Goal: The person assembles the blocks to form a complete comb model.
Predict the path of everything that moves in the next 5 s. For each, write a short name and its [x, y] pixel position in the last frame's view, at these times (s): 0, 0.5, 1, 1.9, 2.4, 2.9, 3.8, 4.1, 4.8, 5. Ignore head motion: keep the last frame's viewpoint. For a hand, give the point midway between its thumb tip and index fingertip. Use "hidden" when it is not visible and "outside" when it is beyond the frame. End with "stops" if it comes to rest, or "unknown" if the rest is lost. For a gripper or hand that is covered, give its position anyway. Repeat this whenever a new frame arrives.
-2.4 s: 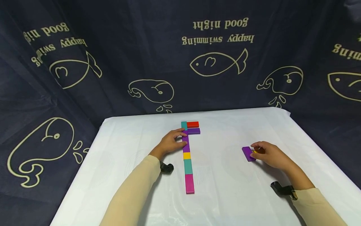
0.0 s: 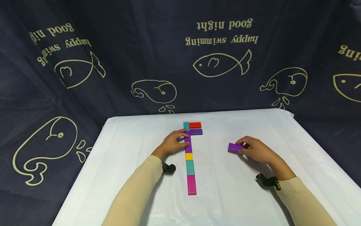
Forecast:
purple rectangular block: [236, 148] [224, 144] [212, 140] [198, 142] [198, 140] stops
right hand: [240, 149] [228, 145] [216, 142] [202, 141] [204, 140] [203, 139] [203, 138] [208, 137] [252, 146] [262, 149]

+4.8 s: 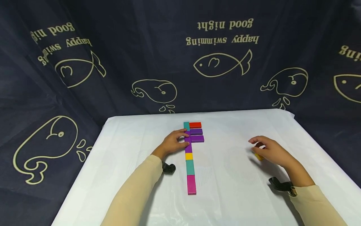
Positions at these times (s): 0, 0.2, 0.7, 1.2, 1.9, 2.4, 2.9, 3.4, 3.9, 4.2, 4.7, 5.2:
yellow rectangular block: [260, 156] [260, 156] [263, 154] [260, 152] [257, 151] [242, 149] [225, 145] [211, 144] [203, 147] [200, 148] stops
right hand: [252, 146] [262, 149] [267, 154] [266, 155] [262, 154] [248, 149] [231, 146] [216, 144] [206, 148] [204, 148] stops

